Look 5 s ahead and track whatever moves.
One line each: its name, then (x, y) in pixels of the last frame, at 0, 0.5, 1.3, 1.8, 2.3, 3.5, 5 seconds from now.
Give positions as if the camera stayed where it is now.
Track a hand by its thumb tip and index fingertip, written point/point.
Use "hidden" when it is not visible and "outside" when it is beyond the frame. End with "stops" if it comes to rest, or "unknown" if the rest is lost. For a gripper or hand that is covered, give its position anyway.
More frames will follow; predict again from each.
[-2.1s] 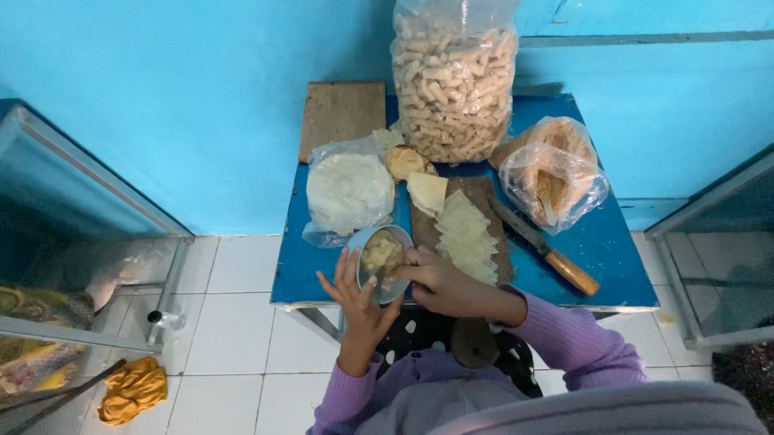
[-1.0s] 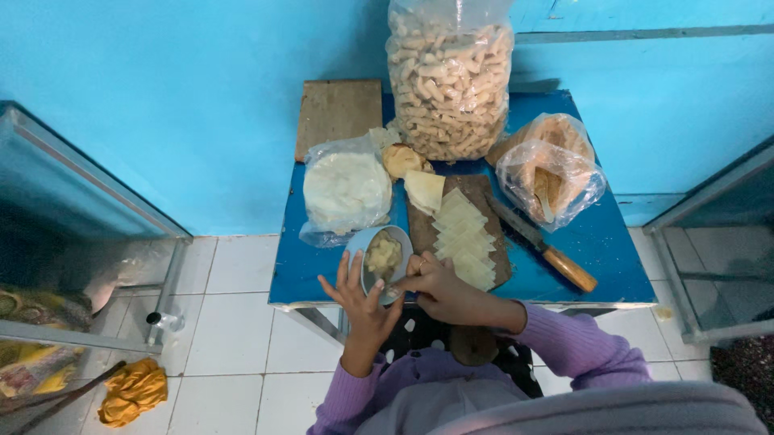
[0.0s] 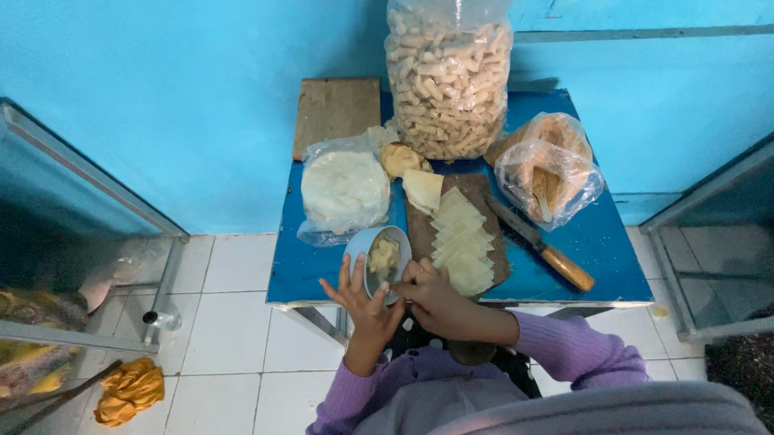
small round bowl of yellow paste: (380, 259) (355, 258) stops
left hand: (403, 291)/(387, 279) (387, 276)/(319, 247) (452, 302)/(453, 274) (452, 302)/(452, 274) (450, 291)/(451, 275) (450, 278)/(450, 252) (455, 255)/(454, 233)
right hand: (417, 304)/(393, 292) (456, 264)/(442, 255) (463, 300)/(466, 258) (473, 298)/(461, 269) (467, 291)/(461, 246) (472, 261)/(472, 221) (474, 235)/(462, 216)

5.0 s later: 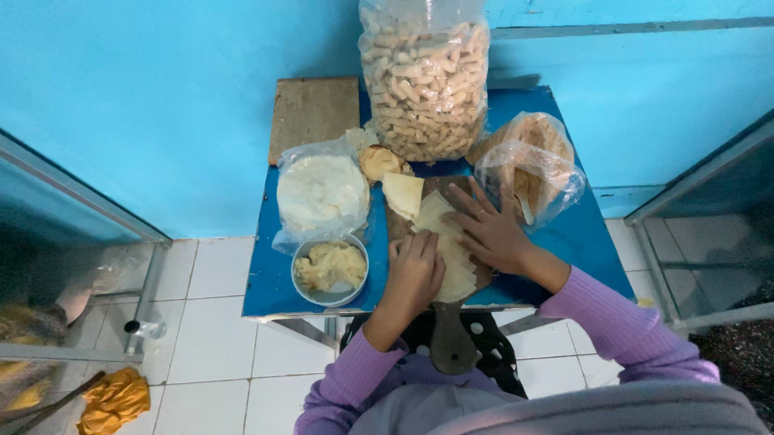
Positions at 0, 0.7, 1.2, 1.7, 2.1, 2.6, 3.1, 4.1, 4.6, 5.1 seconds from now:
right hand: (458, 237)/(446, 217) (457, 242)/(444, 222) (455, 234)/(440, 209) (453, 238)/(444, 211) (448, 229)/(437, 198) (446, 220)/(437, 192) (445, 221)/(440, 189) (468, 233)/(443, 218) (471, 224)/(445, 192) (471, 215)/(447, 193)

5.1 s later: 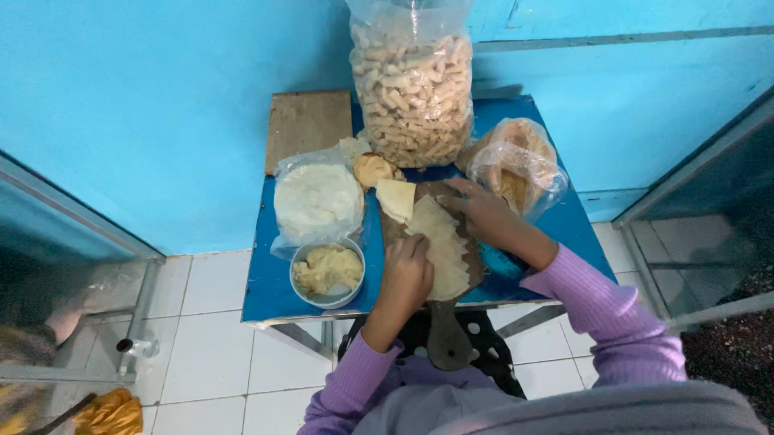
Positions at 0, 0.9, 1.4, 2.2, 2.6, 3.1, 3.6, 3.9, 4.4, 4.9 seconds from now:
clear plastic spoon: hidden hidden (516, 189) (535, 195) (532, 195) (502, 241) (456, 283) (455, 284) (534, 222) (521, 218)
left hand: (427, 262)/(427, 240) (428, 287)/(414, 271) (425, 292)/(415, 282) (420, 289)/(413, 272) (418, 288)/(412, 271) (416, 287)/(411, 273) (418, 287)/(411, 268) (421, 286)/(413, 268) (419, 288)/(413, 271) (426, 292)/(426, 278)
right hand: (462, 219)/(438, 198) (515, 196)/(518, 167) (523, 216)/(520, 179) (564, 197)/(569, 180) (561, 198)/(565, 183) (543, 241)/(547, 228) (494, 284)/(498, 272) (494, 291)/(498, 281) (560, 238)/(568, 226) (461, 294)/(469, 268)

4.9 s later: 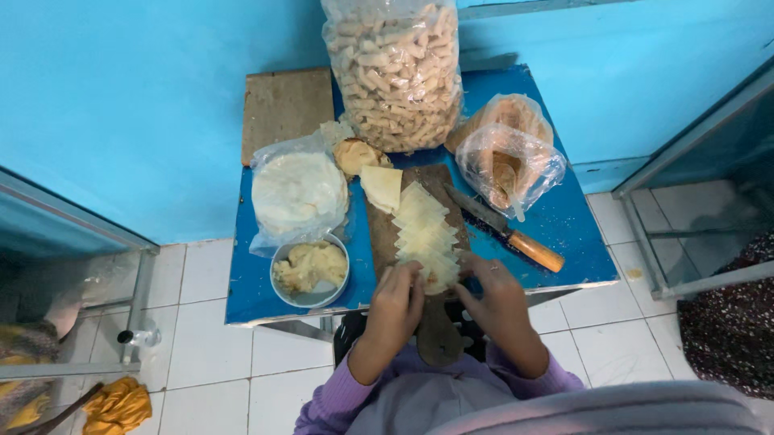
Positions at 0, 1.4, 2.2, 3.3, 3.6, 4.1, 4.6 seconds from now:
thin pale pastry wrapper: (435, 278) (432, 281) (431, 275) (428, 266) (427, 261) (420, 243) (432, 248)
left hand: (418, 282)/(418, 268) (428, 292)/(428, 282) (421, 278)/(426, 271) (422, 265)/(423, 261) (422, 271)/(421, 265) (413, 251)/(414, 230) (434, 258)/(421, 228)
right hand: (455, 282)/(462, 255) (442, 290)/(442, 279) (438, 276)/(440, 251) (436, 273)/(435, 242) (438, 269)/(431, 245) (435, 260)/(428, 231) (447, 253)/(451, 212)

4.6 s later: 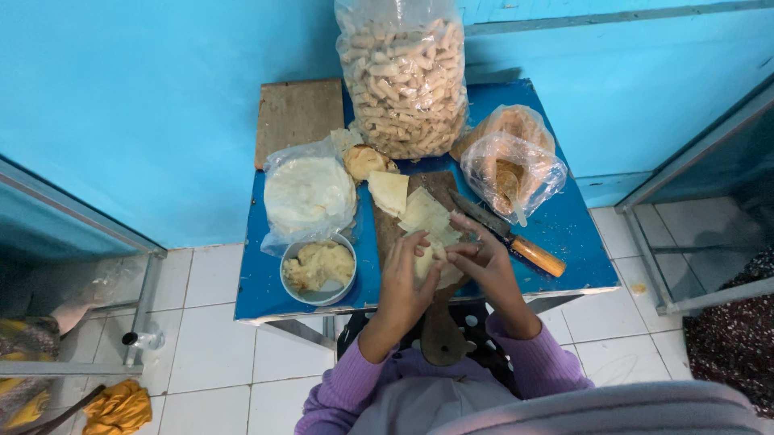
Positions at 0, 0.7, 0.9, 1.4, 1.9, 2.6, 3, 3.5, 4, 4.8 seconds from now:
clear plastic spoon: (518, 208) (518, 208) (518, 208) (508, 194) (520, 183) (494, 226) (453, 268) (497, 233) (513, 210) (513, 210)
left hand: (438, 262)/(425, 232) (411, 265)/(405, 245) (416, 276)/(404, 259) (412, 274)/(405, 273) (413, 275)/(407, 267) (414, 277)/(405, 259) (415, 271)/(395, 252) (418, 272)/(396, 252) (423, 277)/(417, 265) (426, 284)/(429, 273)

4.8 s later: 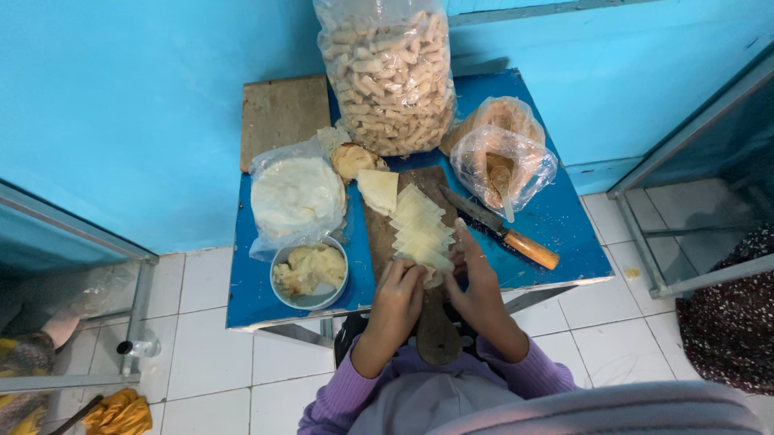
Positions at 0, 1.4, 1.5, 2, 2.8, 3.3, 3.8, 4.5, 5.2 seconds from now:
thin pale pastry wrapper: (432, 273) (426, 270) (425, 266) (425, 268) (424, 262) (419, 252) (419, 246) (426, 240) hidden
left hand: (420, 281)/(423, 271) (422, 277)/(422, 268) (420, 275)/(420, 262) (421, 278)/(420, 270) (417, 265)/(419, 262) (419, 259)/(415, 255) (416, 257)/(414, 253) (420, 250)/(409, 223) (416, 253)/(409, 250)
right hand: (444, 269)/(463, 224) (436, 275)/(430, 243) (434, 272)/(430, 241) (437, 277)/(426, 247) (435, 263)/(424, 230) (431, 269)/(422, 239) (428, 257)/(421, 233) (439, 242)/(442, 210) (470, 56)/(480, 39)

